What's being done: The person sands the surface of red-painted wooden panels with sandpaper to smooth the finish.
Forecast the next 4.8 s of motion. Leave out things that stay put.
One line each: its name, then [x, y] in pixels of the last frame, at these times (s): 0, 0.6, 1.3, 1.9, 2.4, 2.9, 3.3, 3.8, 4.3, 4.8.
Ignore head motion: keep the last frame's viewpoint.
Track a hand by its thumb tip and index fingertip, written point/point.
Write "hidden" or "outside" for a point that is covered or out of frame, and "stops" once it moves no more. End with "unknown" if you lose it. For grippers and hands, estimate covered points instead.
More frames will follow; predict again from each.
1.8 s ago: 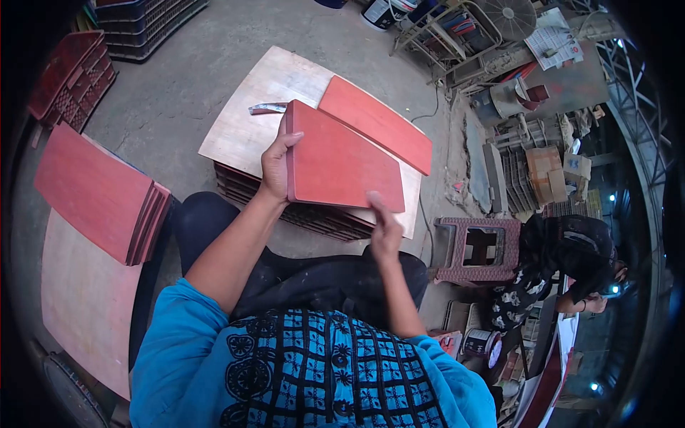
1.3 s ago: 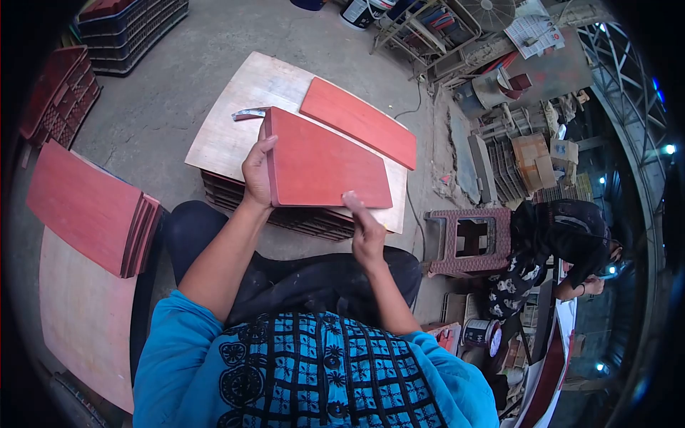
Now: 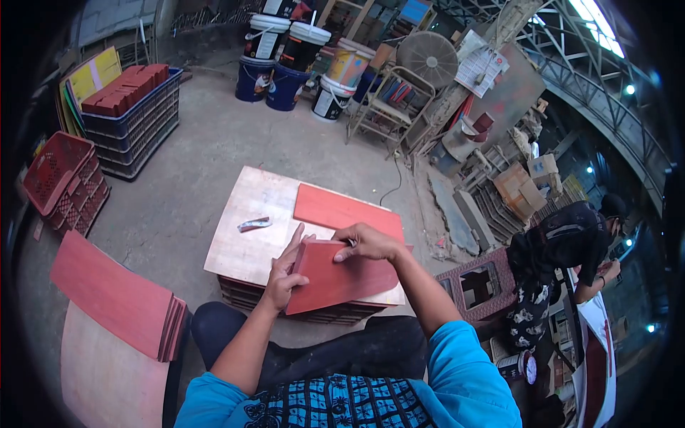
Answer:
red wooden panel: [340, 275] [373, 245] [322, 273] [325, 270] [320, 267] [314, 264] [309, 263] [307, 264] [309, 271] [315, 272]
folded sandpaper piece: [349, 243] hidden hidden [328, 271] [349, 261] [368, 255] [357, 254] stops
left hand: [302, 284]/[306, 232] [271, 254]/[290, 234] [272, 273]/[278, 240] [270, 270]/[271, 233] [265, 264]/[266, 231] [264, 260]/[264, 230] [258, 257]/[261, 230] [252, 251]/[261, 228] [248, 248]/[260, 229] [251, 243]/[262, 226]
right hand: [337, 261]/[336, 251] [446, 249]/[439, 243] [377, 296]/[366, 289] [340, 283]/[332, 271] [355, 270]/[347, 262] [370, 263]/[365, 254] [365, 261]/[358, 254] [362, 259]/[359, 253] [366, 262]/[359, 255] [370, 265]/[364, 254]

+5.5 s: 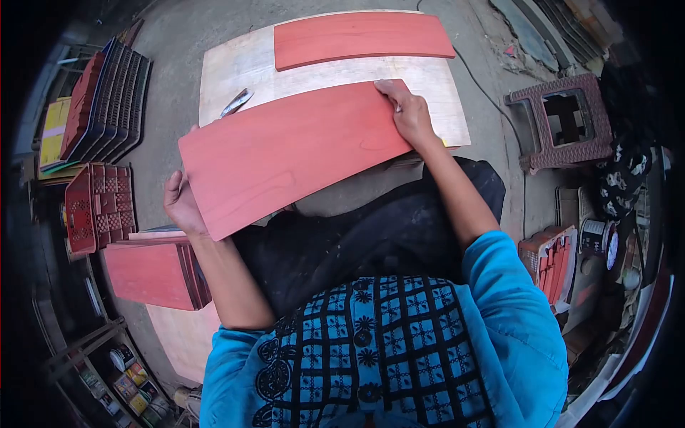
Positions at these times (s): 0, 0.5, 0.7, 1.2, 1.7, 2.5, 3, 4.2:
red wooden panel: [298, 150] [303, 147] [294, 149] [285, 152] [274, 157] [268, 161] [251, 176] [300, 148]
folded sandpaper piece: [382, 87] [370, 88] [383, 84] [382, 89] [350, 93] [314, 125] [285, 154] [402, 78]
left hand: [174, 175]/[197, 129] [174, 174]/[197, 130] [174, 176]/[198, 129] [184, 181]/[196, 131] [197, 186]/[192, 132] [202, 190]/[198, 134] [207, 184]/[200, 135] [215, 181]/[215, 138]
right hand: [401, 100]/[383, 84] [383, 101]/[366, 86] [396, 99]/[381, 84] [389, 101]/[377, 87] [360, 108]/[344, 91] [249, 151]/[215, 137] [271, 139]/[246, 131] [414, 86]/[402, 79]

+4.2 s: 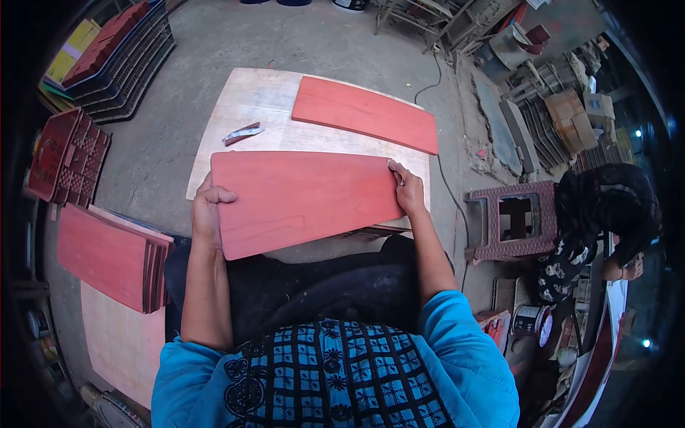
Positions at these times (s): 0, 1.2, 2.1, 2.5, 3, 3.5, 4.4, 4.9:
red wooden panel: [308, 199] [317, 203] [324, 200] [325, 201] stops
folded sandpaper piece: [392, 164] [410, 211] [411, 178] [406, 213] [417, 214] [411, 215] [417, 215] [389, 223]
left hand: [229, 198]/[236, 158] [234, 195]/[243, 155] [235, 192]/[246, 155] [235, 189]/[250, 156] [235, 178]/[249, 162] [236, 179]/[251, 164] [238, 175]/[252, 163] [234, 173]/[251, 161]
right hand: [399, 173]/[391, 165] [414, 225]/[409, 211] [420, 188]/[414, 179] [412, 228]/[404, 212] [424, 225]/[420, 212] [417, 226]/[414, 215] [421, 232]/[418, 213] [400, 242]/[390, 223]

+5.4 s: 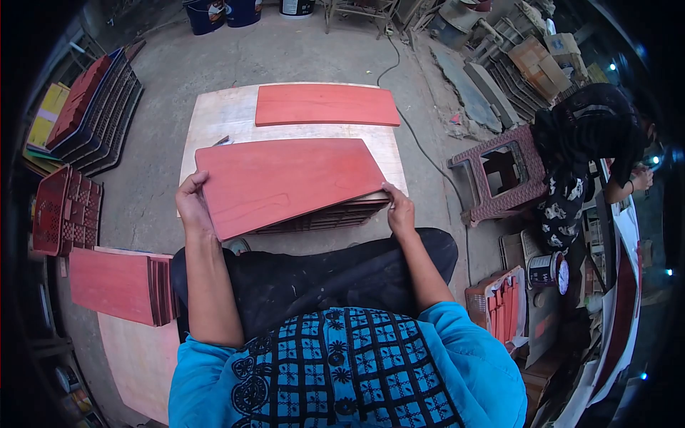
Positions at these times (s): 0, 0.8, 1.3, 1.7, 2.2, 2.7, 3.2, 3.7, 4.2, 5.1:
red wooden panel: [291, 182] [292, 183] [295, 181] [292, 179] [281, 180] [266, 175] [263, 175] [260, 176] [262, 177] [269, 179]
folded sandpaper piece: [384, 187] [315, 213] [360, 193] [335, 171] [362, 143] [318, 140] [278, 151] [328, 150] [333, 169] [362, 178]
left hand: [202, 173]/[217, 160] [202, 172]/[215, 161] [209, 174]/[219, 155] [219, 182]/[220, 153] [221, 186]/[217, 158] [218, 182]/[215, 150] [216, 177]/[216, 151] stops
right hand: [394, 203]/[385, 185] [338, 234]/[316, 213] [374, 211]/[360, 190] [347, 183]/[333, 170] [369, 153]/[359, 141] [323, 150]/[316, 136] [291, 166]/[280, 152] [336, 158]/[326, 148] [343, 187]/[343, 174] [356, 181]/[361, 171]

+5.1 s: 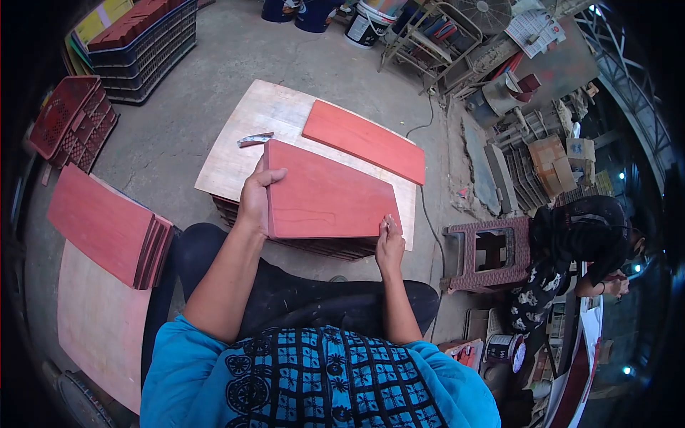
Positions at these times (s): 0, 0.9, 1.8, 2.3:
folded sandpaper piece: [385, 223] [378, 208] [391, 202] [386, 202]
right hand: [381, 224]/[386, 216] [377, 216]/[376, 201] [390, 206]/[386, 194] [384, 205]/[381, 193]

